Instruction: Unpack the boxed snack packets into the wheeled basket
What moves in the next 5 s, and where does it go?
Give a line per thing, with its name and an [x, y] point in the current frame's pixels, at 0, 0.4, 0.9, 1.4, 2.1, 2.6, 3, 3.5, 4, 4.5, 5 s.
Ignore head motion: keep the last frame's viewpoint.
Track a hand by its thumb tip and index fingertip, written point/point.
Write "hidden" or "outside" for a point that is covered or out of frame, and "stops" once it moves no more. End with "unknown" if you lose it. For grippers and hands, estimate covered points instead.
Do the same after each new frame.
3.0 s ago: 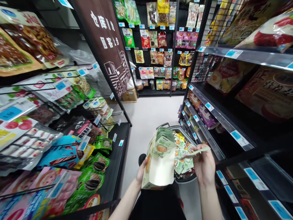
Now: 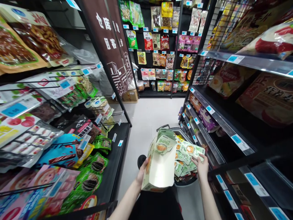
green snack packet: [192, 150] [183, 156] hidden hidden hidden hidden hidden hidden hidden hidden hidden
green snack packet: [163, 146] [164, 145] [166, 147] [199, 175] [197, 170] hidden hidden hidden hidden hidden hidden
green snack packet: hidden hidden hidden [165, 144] [164, 144] [163, 144] [165, 144] [178, 154] [196, 154] [190, 153] hidden
right hand: [196, 155]/[198, 155] [183, 159]/[183, 159] [170, 153]/[173, 143] [200, 152]/[197, 156] [206, 171]/[208, 173] unknown

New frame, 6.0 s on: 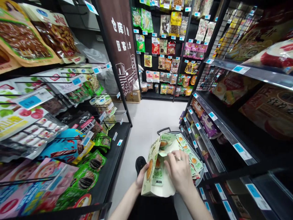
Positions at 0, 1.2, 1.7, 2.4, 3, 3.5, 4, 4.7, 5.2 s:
pale green snack box: [158, 168] hidden [161, 169] [161, 168] [159, 165] [160, 165] [163, 168] [156, 161] [156, 162]
green snack packet: [159, 169] [189, 161] hidden hidden hidden hidden hidden hidden hidden
green snack packet: [166, 143] hidden [165, 164] [170, 155] [242, 193] [206, 166] hidden hidden hidden
green snack packet: hidden hidden hidden hidden [157, 167] [158, 167] [168, 172] [193, 166] [190, 164]
right hand: [168, 158]/[167, 156] [194, 161]/[196, 162] [161, 181]/[160, 162] [177, 162]/[170, 158] [221, 169]/[218, 172] [207, 166]/[206, 169] [158, 188]/[160, 163] [206, 159]/[201, 155] [196, 158]/[196, 162]

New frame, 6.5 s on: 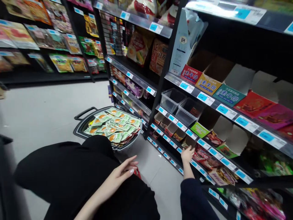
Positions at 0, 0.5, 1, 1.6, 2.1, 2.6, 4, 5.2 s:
red snack box: [202, 155] [200, 158] [195, 160] [196, 173] [138, 154] [83, 139] [31, 147] [35, 140]
red snack packet: hidden hidden hidden hidden [171, 143] [127, 122] hidden hidden
red snack packet: hidden hidden hidden hidden hidden hidden [67, 128] [74, 126]
left hand: [134, 169]/[137, 158] [135, 173]/[138, 161] [133, 178]/[138, 164] [137, 181]/[141, 166] [135, 144]/[141, 142] [95, 137]/[112, 129] [40, 149]/[45, 137] [45, 144]/[69, 131]
right hand: [186, 149]/[192, 147] [195, 156]/[197, 156] [193, 160]/[195, 159] [200, 180]/[204, 180] unknown

